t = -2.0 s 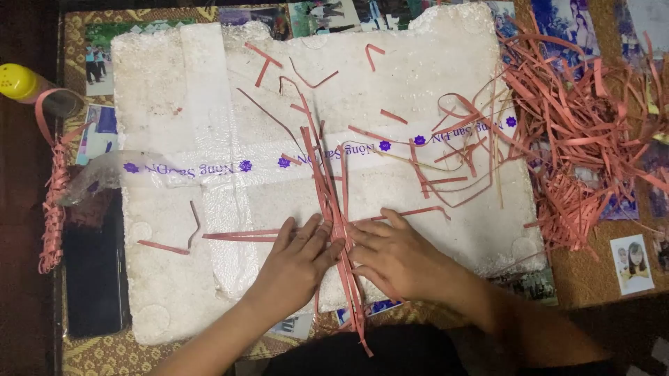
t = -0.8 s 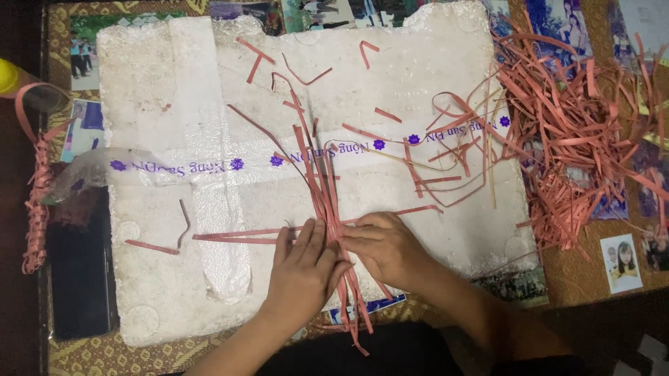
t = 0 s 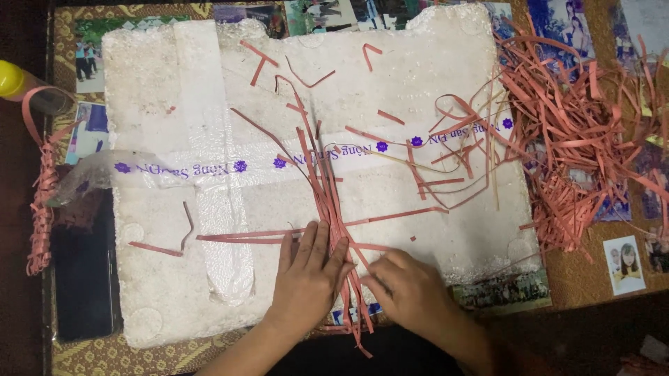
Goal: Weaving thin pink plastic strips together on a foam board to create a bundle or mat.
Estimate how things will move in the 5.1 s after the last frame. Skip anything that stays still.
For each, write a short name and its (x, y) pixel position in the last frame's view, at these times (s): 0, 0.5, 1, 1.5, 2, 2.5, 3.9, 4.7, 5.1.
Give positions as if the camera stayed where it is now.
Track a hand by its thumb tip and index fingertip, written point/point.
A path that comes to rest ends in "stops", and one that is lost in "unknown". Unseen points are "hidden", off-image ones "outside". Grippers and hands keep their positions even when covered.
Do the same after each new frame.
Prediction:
left hand: (355, 266)/(346, 238) (354, 267)/(345, 241) (355, 266)/(347, 240) (353, 267)/(346, 241) (354, 265)/(342, 242) (342, 266)/(338, 249) (315, 255)/(326, 255) (318, 260)/(321, 254) (317, 263)/(322, 257)
right hand: (361, 280)/(373, 278) (360, 293)/(350, 289) (354, 243)/(345, 222) (352, 246)/(346, 229) (351, 238)/(348, 236) stops

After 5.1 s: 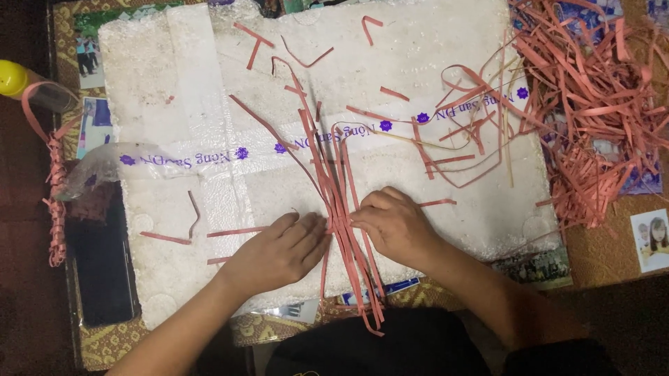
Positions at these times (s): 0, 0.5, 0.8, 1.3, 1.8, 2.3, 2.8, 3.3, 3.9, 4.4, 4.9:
woven bundle of pink plastic strips: (339, 222) (339, 222) (339, 222) (339, 219) (339, 217) (339, 218) (342, 214) stops
left hand: (321, 246)/(326, 240) (326, 246)/(327, 242) (329, 246)/(332, 240) (326, 239)/(333, 235) (323, 232)/(332, 227) (330, 234)/(338, 223) (355, 245)/(350, 219) (352, 243)/(347, 220) (354, 243)/(350, 218) (351, 245)/(350, 218) (353, 253)/(361, 222)
right hand: (354, 222)/(352, 223) (352, 222)/(352, 223) (352, 221)/(351, 223) (354, 219)/(350, 220) (354, 219)/(351, 219) (354, 219)/(352, 221) (362, 223)/(361, 213) (365, 237)/(360, 223) (370, 223)/(353, 202) (371, 235)/(361, 212) (394, 235)/(389, 216)

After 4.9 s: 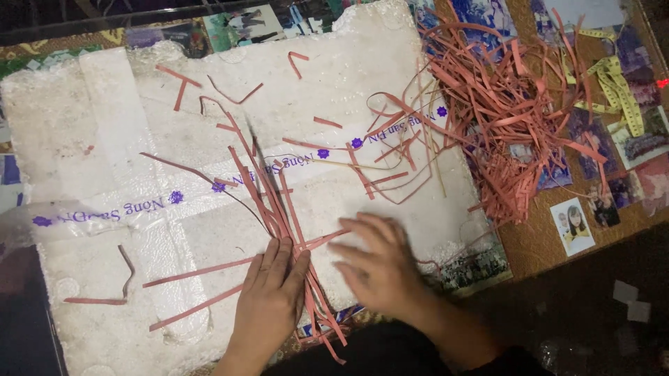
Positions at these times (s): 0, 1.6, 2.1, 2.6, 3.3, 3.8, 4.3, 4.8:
long pink plastic strip: hidden hidden hidden (581, 176) (399, 191) (399, 182) (391, 177) (393, 174)

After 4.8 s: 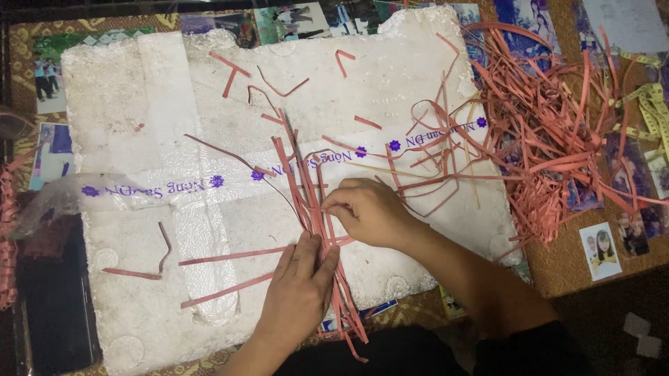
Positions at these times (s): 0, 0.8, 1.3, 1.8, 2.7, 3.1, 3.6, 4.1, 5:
long pink plastic strip: (439, 180) (441, 182) (440, 182) (440, 175) (433, 182) (432, 194) (433, 202) (433, 210) (432, 224)

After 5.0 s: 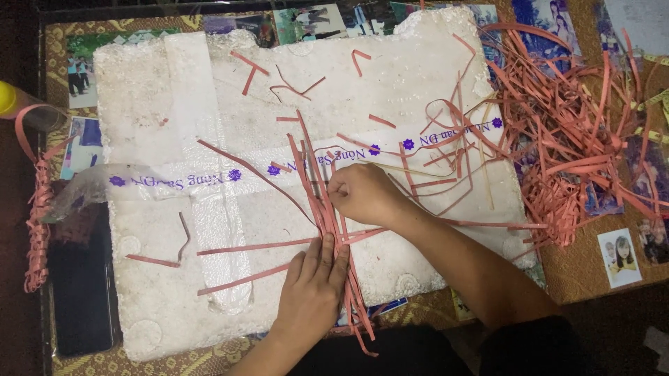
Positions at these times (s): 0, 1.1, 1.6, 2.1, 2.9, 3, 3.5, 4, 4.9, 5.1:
long pink plastic strip: (445, 221) (445, 184) (444, 181) (451, 188) (451, 205) (450, 206) (448, 212) (448, 221) (448, 226) (442, 212)
right hand: (337, 193)/(331, 199) (335, 195)/(329, 203) (340, 189)/(335, 188) (348, 188)/(349, 190) (362, 203)/(346, 199) (364, 203)/(341, 198) (340, 205)/(341, 206) (344, 191)/(339, 193) (343, 196)/(338, 199) (339, 192)/(333, 193)

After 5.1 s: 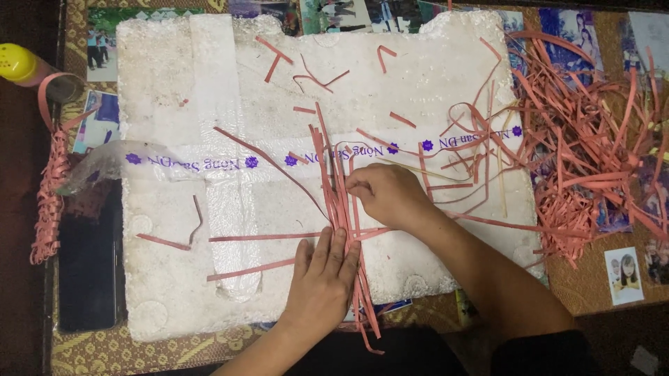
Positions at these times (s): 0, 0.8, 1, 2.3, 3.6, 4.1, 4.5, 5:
long pink plastic strip: (458, 216) (452, 192) (450, 194) (440, 212) (396, 169) (388, 141) (388, 135) (390, 130)
right hand: (354, 187)/(348, 189) (354, 196)/(358, 202) (354, 201)/(357, 206) (329, 200)/(333, 206) (338, 205)/(333, 210) (338, 214)/(335, 214) (341, 225)/(332, 222) (319, 213)/(327, 206)

